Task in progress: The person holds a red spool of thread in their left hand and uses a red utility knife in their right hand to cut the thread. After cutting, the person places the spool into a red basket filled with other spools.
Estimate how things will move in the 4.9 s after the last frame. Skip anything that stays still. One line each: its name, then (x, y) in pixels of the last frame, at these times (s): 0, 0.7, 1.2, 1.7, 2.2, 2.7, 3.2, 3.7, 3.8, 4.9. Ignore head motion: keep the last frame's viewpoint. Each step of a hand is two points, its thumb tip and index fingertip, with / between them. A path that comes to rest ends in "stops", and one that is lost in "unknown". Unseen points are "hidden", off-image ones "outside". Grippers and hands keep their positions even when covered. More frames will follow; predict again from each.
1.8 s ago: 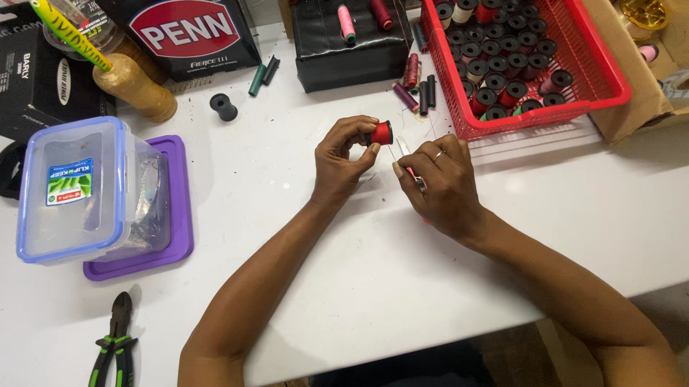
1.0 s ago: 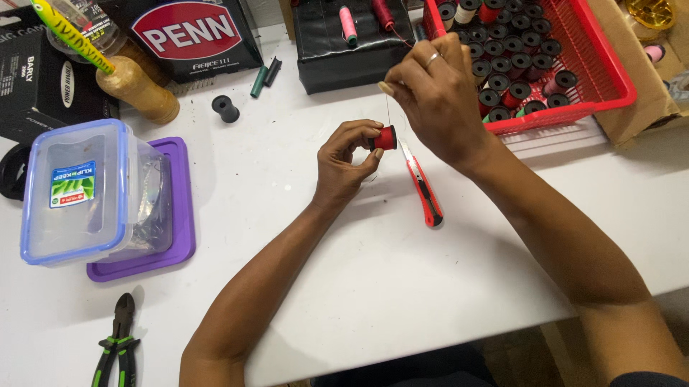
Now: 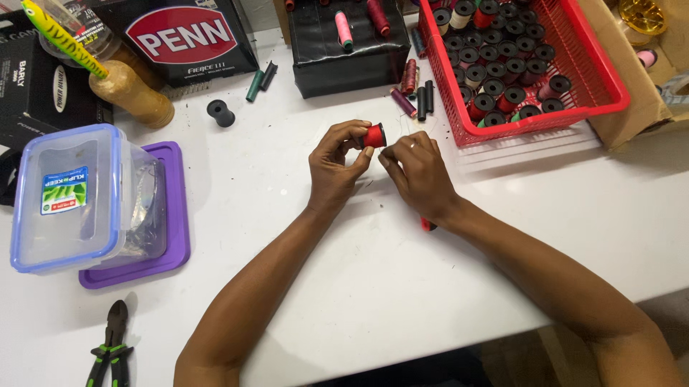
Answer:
right hand: (383, 158)/(384, 160) (402, 179)/(403, 181) (384, 107)/(394, 110) (383, 126)/(382, 128) (383, 155)/(386, 159) (393, 183)/(393, 185) (401, 166)/(406, 166) (375, 84)/(383, 93) (374, 92)/(380, 98) (397, 184)/(397, 183)

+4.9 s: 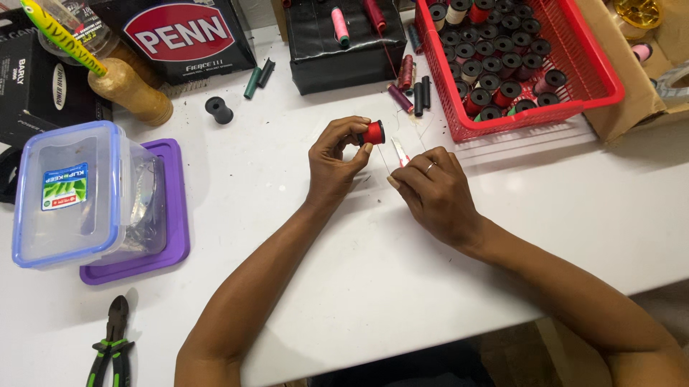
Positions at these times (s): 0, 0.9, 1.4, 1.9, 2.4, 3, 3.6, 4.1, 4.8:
black spool of red thread: (374, 133) (376, 137) (375, 135) (378, 135) (380, 134) (387, 140) (388, 142) (387, 142) (377, 142)
left hand: (376, 144)/(367, 129) (374, 148)/(371, 135) (379, 146)/(371, 129) (379, 146)/(364, 124) (379, 147)/(368, 124) (383, 153)/(379, 131) (384, 154)/(382, 136) (377, 149)/(384, 156) (378, 148)/(371, 130)
right hand: (393, 178)/(393, 178) (371, 91)/(383, 93) (383, 132)/(381, 132) (386, 154)/(387, 156) (387, 171)/(388, 167) (392, 109)/(397, 114) (385, 117)/(384, 121) (389, 120)/(387, 127) (382, 130)/(384, 135)

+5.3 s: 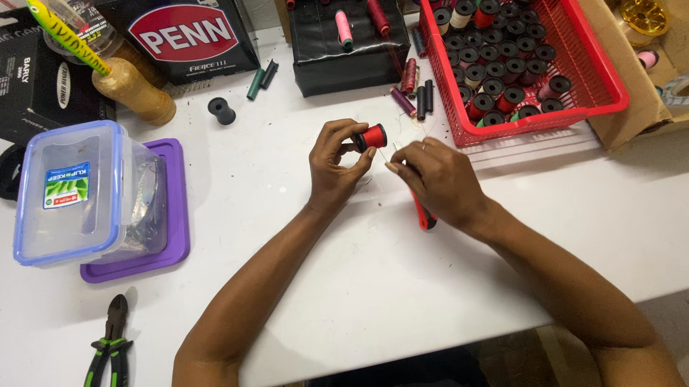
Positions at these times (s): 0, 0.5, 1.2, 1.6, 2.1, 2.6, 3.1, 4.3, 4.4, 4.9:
black spool of red thread: (371, 138) (374, 137) (384, 150) (383, 148) (375, 139) (378, 141) (385, 147) (379, 142) stops
left hand: (375, 147)/(366, 124) (375, 147)/(368, 124) (384, 159)/(380, 139) (384, 158)/(377, 135) (377, 149)/(369, 127) (379, 150)/(372, 129) (387, 158)/(383, 136) (379, 149)/(372, 128) stops
right hand: (390, 162)/(394, 161) (402, 186)/(399, 181) (380, 90)/(398, 88) (383, 125)/(387, 125) (389, 168)/(388, 169) (394, 176)/(397, 176) (387, 115)/(395, 115) (389, 166)/(390, 167) (389, 171)/(390, 169) (400, 156)/(403, 159)

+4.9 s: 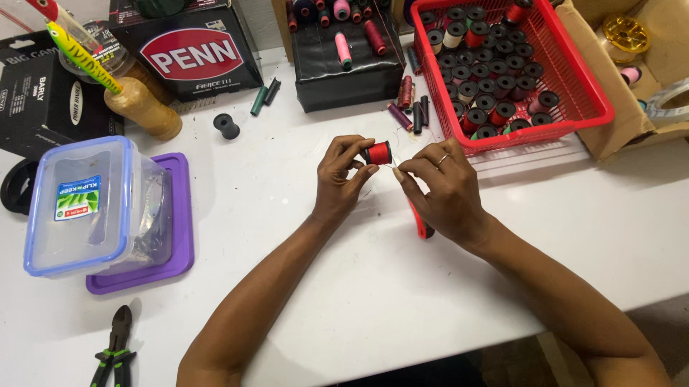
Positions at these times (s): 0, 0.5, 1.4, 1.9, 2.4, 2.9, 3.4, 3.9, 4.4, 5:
right hand: (398, 167)/(401, 170) (393, 145)/(399, 146) (383, 146)/(383, 147) (379, 171)/(382, 171) (392, 175)/(393, 175) (394, 169)/(397, 171) (377, 109)/(387, 107) (377, 124)/(383, 125) (384, 176)/(386, 174) (394, 196)/(394, 195)

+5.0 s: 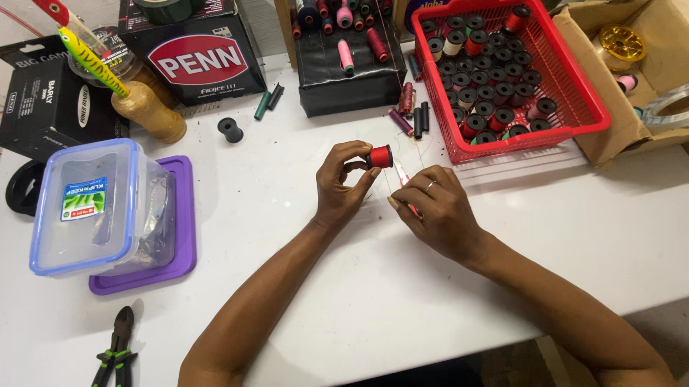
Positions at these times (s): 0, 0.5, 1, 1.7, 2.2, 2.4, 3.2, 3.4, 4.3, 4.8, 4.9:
right hand: (395, 199)/(395, 199) (398, 193)/(397, 194) (393, 135)/(396, 136) (392, 164)/(394, 165) (394, 194)/(394, 192) (398, 192)/(398, 189) (382, 121)/(388, 120) (381, 135)/(384, 134) (388, 206)/(385, 203) (395, 159)/(396, 162) (389, 145)/(393, 147)

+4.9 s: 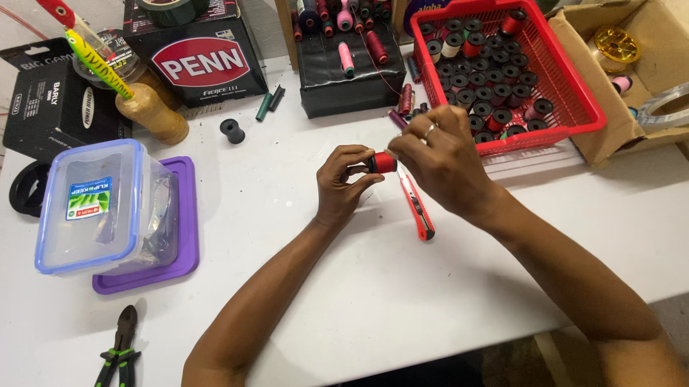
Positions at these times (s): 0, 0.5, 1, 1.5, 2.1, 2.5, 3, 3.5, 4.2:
right hand: (390, 145)/(393, 147) (381, 138)/(385, 137) (383, 183)/(386, 182) (392, 181)/(394, 180) (386, 138)/(393, 138) (393, 131)/(395, 131) (397, 129)/(399, 131) (378, 145)/(380, 144) (385, 193)/(385, 191)

